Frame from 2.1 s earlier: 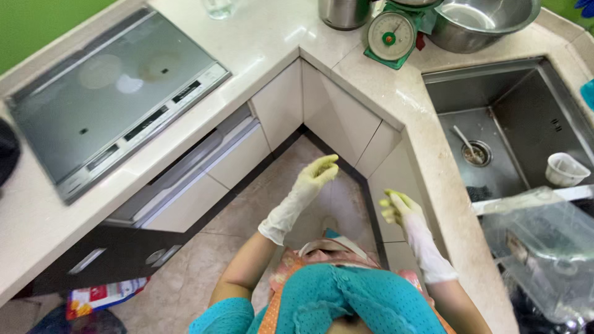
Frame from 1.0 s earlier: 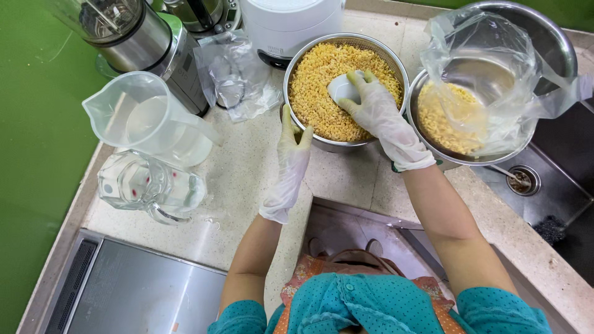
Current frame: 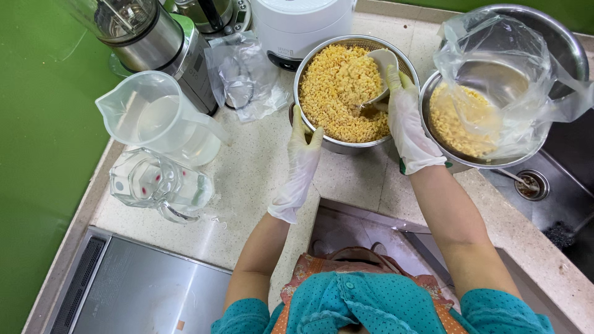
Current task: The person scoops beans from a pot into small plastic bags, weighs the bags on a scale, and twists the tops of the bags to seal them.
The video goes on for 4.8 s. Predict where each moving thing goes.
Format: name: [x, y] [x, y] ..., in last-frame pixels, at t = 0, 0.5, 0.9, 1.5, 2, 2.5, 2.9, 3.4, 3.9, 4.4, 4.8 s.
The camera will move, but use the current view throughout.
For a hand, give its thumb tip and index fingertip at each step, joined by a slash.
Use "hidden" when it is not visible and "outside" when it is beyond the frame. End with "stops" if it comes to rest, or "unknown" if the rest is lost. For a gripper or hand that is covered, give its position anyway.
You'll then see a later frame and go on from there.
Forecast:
small white cup: [379, 74] [368, 63] [463, 10] [520, 61] [509, 75] [510, 77] [502, 72] [519, 65] [543, 39] [365, 82] [368, 92]
clear plastic bag with beans: [492, 93] [492, 93] [492, 93] [497, 117] [505, 118] [540, 117] stops
left hand: [322, 131]/[296, 107] [329, 126]/[306, 102] [406, 79]/[398, 59] [474, 33]/[472, 28] [455, 35]/[434, 36] [443, 39]/[426, 36] [439, 43]/[422, 37] [441, 48]/[419, 35] [393, 35]/[378, 18] [354, 60]/[336, 35] [418, 32]/[398, 12]
right hand: [393, 66]/[388, 71] [411, 58]/[387, 61] outside outside/[574, 43] [563, 63]/[560, 57] [563, 67]/[569, 53] [537, 76]/[553, 48] [583, 57]/[580, 46] outside [371, 105]/[389, 67] [496, 52]/[500, 27]

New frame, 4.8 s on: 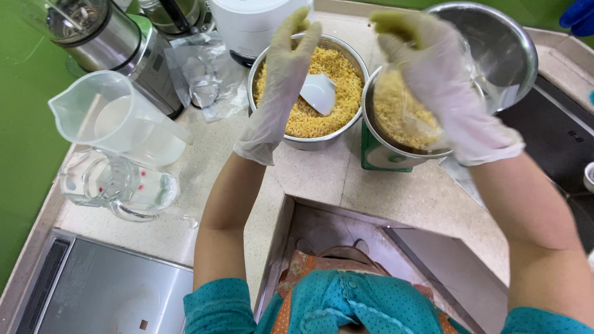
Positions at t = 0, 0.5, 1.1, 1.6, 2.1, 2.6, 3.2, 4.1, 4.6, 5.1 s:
clear plastic bag with beans: [407, 107] [426, 95] [419, 57] [202, 170] [225, 185] stops
clear plastic bag: [212, 82] [212, 82] [212, 82] [212, 82] [212, 82] [199, 85] [293, 114] [299, 180] [324, 184] [326, 186]
left hand: [316, 29]/[305, 10] [406, 15]/[400, 18] [308, 54]/[310, 56] [143, 132]/[146, 132] [204, 95]/[198, 81] [198, 98]/[195, 92] [239, 124]/[261, 116] [294, 185]/[299, 179] [306, 191]/[304, 190] [283, 185]/[271, 178]
right hand: [381, 46]/[382, 22] [496, 75]/[495, 80] [371, 79]/[365, 94] [219, 124]/[226, 132] [256, 169]/[250, 151] [248, 161]/[243, 134] [305, 89]/[300, 85] [318, 193]/[322, 181] [343, 175]/[344, 174] [369, 157]/[361, 161]

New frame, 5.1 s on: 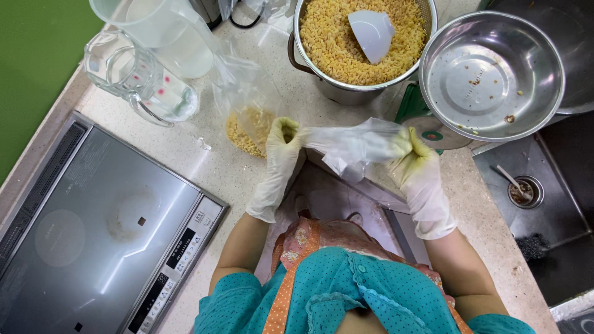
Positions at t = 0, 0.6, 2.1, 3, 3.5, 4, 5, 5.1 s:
small white cup: [371, 34] [371, 34] [374, 5] outside outside outside [493, 67] [495, 65]
clear plastic bag: [355, 147] [350, 145] [335, 108] [340, 99] [431, 62] [541, 54] [482, 57] [486, 56]
left hand: [311, 132]/[300, 122] [311, 140]/[314, 140] [328, 75]/[319, 77] [293, 96]/[307, 78] [365, 52]/[386, 26] [472, 43]/[488, 29] [462, 69]/[490, 47] [463, 67]/[497, 37]
right hand: [412, 128]/[402, 130] [369, 165]/[368, 132] [364, 16]/[376, 5] outside outside unknown

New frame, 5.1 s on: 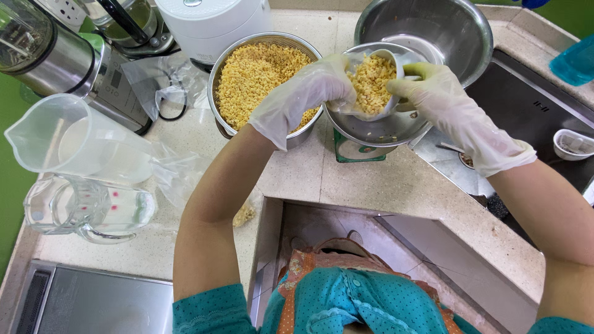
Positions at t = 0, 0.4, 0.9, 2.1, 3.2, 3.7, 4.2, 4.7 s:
small white cup: [376, 84] [384, 64] [411, 34] [275, 91] [298, 21] [386, 76] [384, 71] [396, 64]
clear plastic bag: [355, 91] [365, 75] [375, 84] [350, 102] [350, 102] [366, 116] [371, 95] [366, 92]
left hand: [344, 104]/[360, 70] [345, 87]/[356, 61] [358, 86]/[368, 50] [230, 92]/[204, 84] [304, 110]/[297, 92] [345, 110]/[338, 67] [361, 93]/[357, 28] [359, 71]/[365, 32]
right hand: [390, 85]/[394, 75] [385, 87]/[404, 41] [430, 45]/[441, 14] [273, 86]/[279, 91] [333, 8]/[314, 8] [423, 75]/[409, 74] [404, 67]/[400, 70] [408, 65]/[413, 51]

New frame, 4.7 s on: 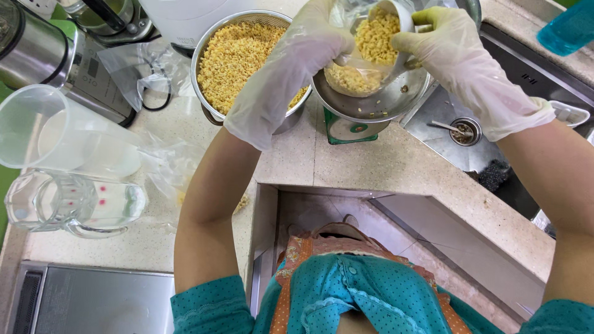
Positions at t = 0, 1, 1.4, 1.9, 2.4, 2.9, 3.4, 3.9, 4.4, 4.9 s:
small white cup: [384, 39] [382, 33] [385, 27] [391, 22] [397, 32] [434, 11] [429, 14] [379, 49] [386, 36] [398, 38]
clear plastic bag: [355, 70] [354, 75] [355, 74] [356, 69] [352, 73] [368, 69] [363, 68] [360, 66] [355, 71] [359, 78]
left hand: [346, 46]/[350, 6] [346, 41]/outside [347, 35]/outside [343, 38]/[352, 3] [328, 30]/[338, 12] [339, 29]/outside [345, 76]/[294, 7] [355, 31]/[356, 16] [350, 34]/[343, 5] [361, 27]/outside
right hand: [396, 40]/[401, 25] [401, 26]/[398, 9] [408, 20]/outside [402, 31]/[405, 6] [433, 17]/[428, 5] [447, 23]/outside outside [377, 56]/[384, 26] [420, 25]/[407, 30] [446, 17]/[429, 22]

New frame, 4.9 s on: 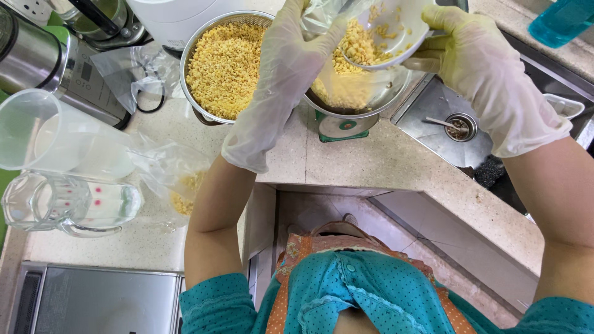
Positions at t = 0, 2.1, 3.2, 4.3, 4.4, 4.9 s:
small white cup: [385, 32] [231, 6] [211, 70] [242, 76] stops
clear plastic bag: [343, 74] hidden [190, 159] stops
clear plastic bag: [139, 76] [139, 76] [137, 68] [300, 79] [299, 90] [339, 106]
right hand: [432, 10]/[416, 15] outside [222, 63]/[211, 42] [336, 97]/[334, 86] [362, 114]/[359, 103] [358, 112]/[358, 76]

